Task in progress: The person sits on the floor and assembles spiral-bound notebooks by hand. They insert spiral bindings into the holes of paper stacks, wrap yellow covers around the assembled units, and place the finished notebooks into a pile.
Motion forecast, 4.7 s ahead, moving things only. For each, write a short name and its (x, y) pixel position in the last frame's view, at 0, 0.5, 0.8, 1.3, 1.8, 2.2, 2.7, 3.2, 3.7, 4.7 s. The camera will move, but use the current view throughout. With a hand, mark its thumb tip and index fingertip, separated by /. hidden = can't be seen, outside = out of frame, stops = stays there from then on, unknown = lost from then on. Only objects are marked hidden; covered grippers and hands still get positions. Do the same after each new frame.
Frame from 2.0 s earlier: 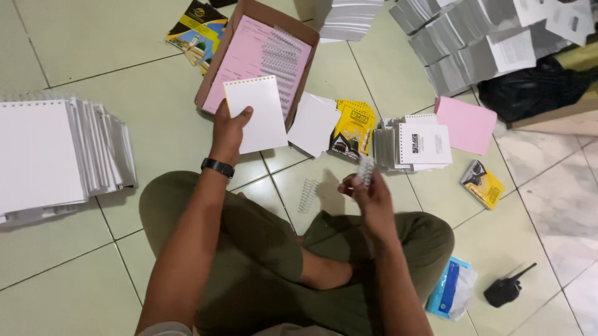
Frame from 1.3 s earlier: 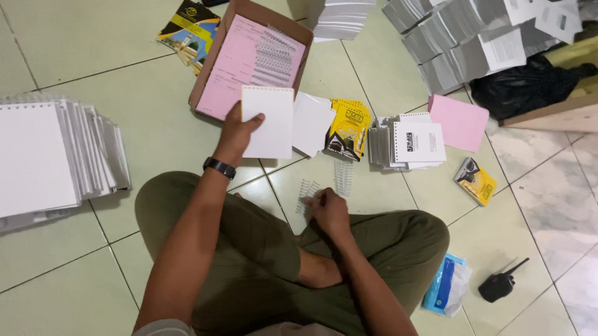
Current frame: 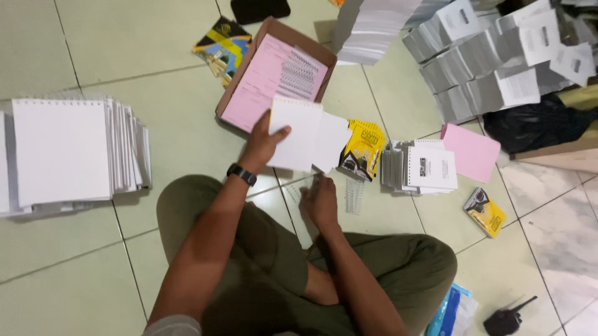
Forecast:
blank white punched paper stack: (294, 133) (348, 179) (340, 184) (343, 189) (345, 198) (342, 205) (338, 208) (340, 215) (341, 220) (340, 222)
white wire spiral binding: (317, 181) (369, 197) (355, 200) (367, 203) (407, 195) (368, 185) (357, 183) (361, 193) (368, 208) (366, 197)
left hand: (295, 133)/(287, 119) (344, 188)/(337, 172) (330, 190)/(330, 179) (340, 194)/(333, 179) (350, 199)/(336, 177) (346, 206)/(344, 192) (343, 210)/(345, 193) (343, 217)/(343, 193) (342, 219)/(345, 197) (346, 221)/(353, 198)
right hand: (305, 193)/(317, 181) (353, 195)/(359, 186) (344, 203)/(350, 189) (350, 197)/(350, 200) (397, 203)/(396, 195) (371, 194)/(374, 180) (358, 189)/(361, 179) (353, 203)/(360, 195) (357, 196)/(356, 190) (364, 193)/(362, 195)

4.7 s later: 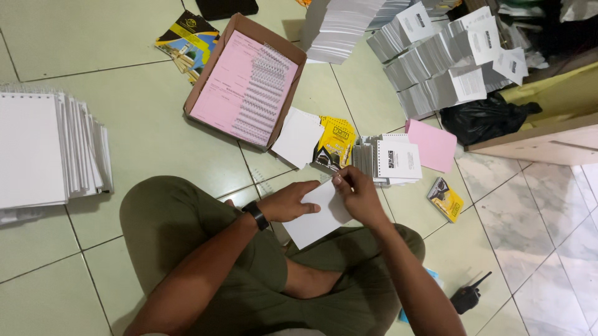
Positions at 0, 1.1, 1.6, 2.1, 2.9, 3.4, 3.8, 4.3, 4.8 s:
blank white punched paper stack: (316, 213) (316, 210) (312, 213) (310, 212) (310, 205) (310, 202) (318, 206) stops
left hand: (322, 211)/(326, 189) (318, 211)/(324, 190) (312, 211)/(319, 188) (315, 210)/(323, 187) (317, 205)/(322, 189) (316, 199)/(319, 189) stops
right hand: (337, 183)/(335, 185) (333, 193)/(340, 194) (335, 197)/(343, 197) (341, 200)/(344, 203) (344, 196)/(345, 200) (342, 201)/(347, 201) (346, 203)/(350, 203) (342, 198)/(348, 188) (340, 190)/(347, 186)

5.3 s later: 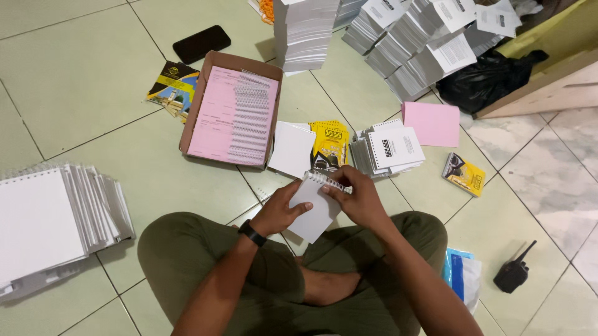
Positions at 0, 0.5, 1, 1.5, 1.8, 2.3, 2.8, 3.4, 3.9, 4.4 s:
blank white punched paper stack: (314, 207) (315, 209) (314, 204) (318, 204) (325, 222) (329, 241) (326, 254) (326, 268) (321, 261) (317, 264)
white wire spiral binding: (327, 180) (326, 183) (325, 183) (332, 187) (338, 225) (357, 257) (357, 240) (353, 249) (347, 242) (341, 241)
left hand: (313, 208)/(314, 197) (313, 209)/(314, 203) (311, 206)/(314, 197) (313, 210)/(315, 198) (305, 223)/(320, 216) (306, 245)/(330, 239) (324, 270)/(322, 263) (327, 283)/(328, 267) (322, 271)/(320, 254) (315, 272)/(318, 257)
right hand: (323, 192)/(330, 186) (318, 194)/(326, 187) (329, 198)/(335, 188) (337, 206)/(350, 191) (343, 228)/(348, 216) (360, 261)/(349, 241) (349, 251)/(350, 241) (345, 262)/(351, 254) (344, 259)/(341, 241) (335, 252)/(336, 240)

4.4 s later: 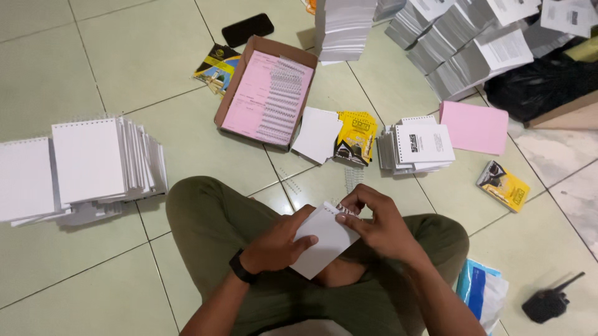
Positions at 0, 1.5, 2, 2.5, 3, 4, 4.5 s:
blank white punched paper stack: (323, 240) (137, 193) (87, 149) (97, 159) stops
white wire spiral binding: (342, 210) (133, 152) (85, 116) (82, 120) stops
left hand: (316, 239)/(322, 228) (123, 201)/(90, 180) (75, 162)/(57, 137) (73, 158)/(69, 148) (285, 167)/(292, 152) (294, 186)/(301, 181) (293, 186)/(300, 185)
right hand: (338, 224)/(341, 213) (151, 190)/(165, 149) (96, 158)/(124, 127) (234, 156)/(235, 145) (396, 170)/(408, 152) (415, 170)/(395, 155) (418, 171)/(397, 155)

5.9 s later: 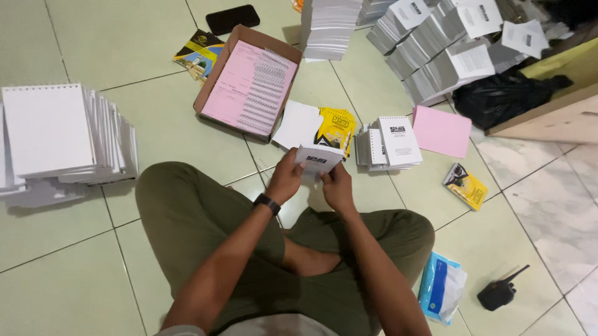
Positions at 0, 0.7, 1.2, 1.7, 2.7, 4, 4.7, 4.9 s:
punched paper stack with printed title: (318, 162) (311, 163) (292, 135) (295, 139) (285, 134) (256, 121) (268, 129) (268, 126)
yellow and black cover: (335, 131) (335, 131) (335, 131) (335, 131) (291, 140) (263, 125) hidden hidden
white punched cover sheet: (298, 125) (298, 125) (298, 125) (298, 125) (298, 125) (296, 119) (270, 129) (269, 127)
yellow and black cover: hidden hidden hidden hidden (331, 124) (331, 124) (332, 132) (330, 137)
left hand: (307, 165)/(309, 155) (301, 166)/(299, 164) (295, 135)/(281, 127) (294, 137)/(293, 129) (284, 101)/(284, 120) (258, 121)/(252, 115) (266, 127)/(258, 118) (265, 123)/(256, 116)
right hand: (323, 174)/(330, 156) (316, 174)/(318, 176) (318, 166)/(335, 147) (338, 157)/(331, 147) (291, 168)/(285, 159) (315, 140)/(309, 128) (330, 156)/(324, 144) (336, 162)/(328, 153)

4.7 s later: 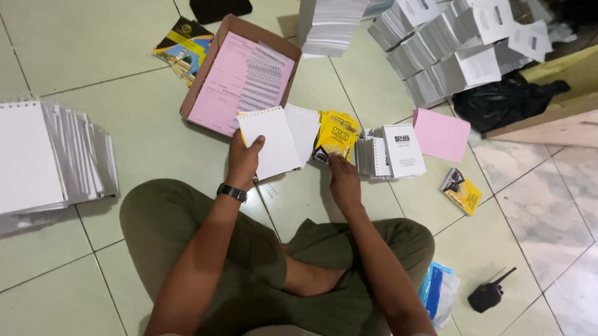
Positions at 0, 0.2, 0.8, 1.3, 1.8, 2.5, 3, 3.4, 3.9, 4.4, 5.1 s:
punched paper stack with printed title: (269, 145) (269, 143) (283, 145) (269, 137) (256, 131) (259, 133) (259, 135) (259, 134) (262, 134) (291, 151) (303, 162)
white punched cover sheet: (269, 142) (270, 141) (284, 143) (270, 135) (255, 129) (259, 132) (259, 135) (259, 134) (262, 132) (294, 147) (310, 160)
yellow and black cover: (335, 142) (333, 149) (333, 146) (295, 144) (285, 137) (288, 141) (289, 144) (290, 143) (292, 144) (312, 172) (316, 185)
yellow, blue and black cover: (340, 121) (340, 121) (340, 121) (336, 140) (334, 140) (336, 147) (339, 150) (346, 153) (368, 135) (447, 110) (439, 140)
left hand: (267, 142)/(257, 131) (265, 140)/(255, 129) (278, 138)/(281, 129) (263, 132)/(260, 123) (247, 126)/(244, 114) (250, 128)/(248, 118) (251, 129)/(248, 117) (252, 129)/(247, 115) (257, 131)/(252, 117) (286, 145)/(284, 135) (302, 156)/(300, 146)
right hand: (332, 168)/(327, 156) (339, 176)/(331, 166) (350, 172)/(343, 167) (332, 174)/(340, 150) (342, 169)/(337, 166) (329, 176)/(333, 174) (341, 174)/(347, 172) (352, 171)/(354, 167) (360, 140)/(359, 137) (444, 124)/(445, 114) (327, 179)/(319, 174)

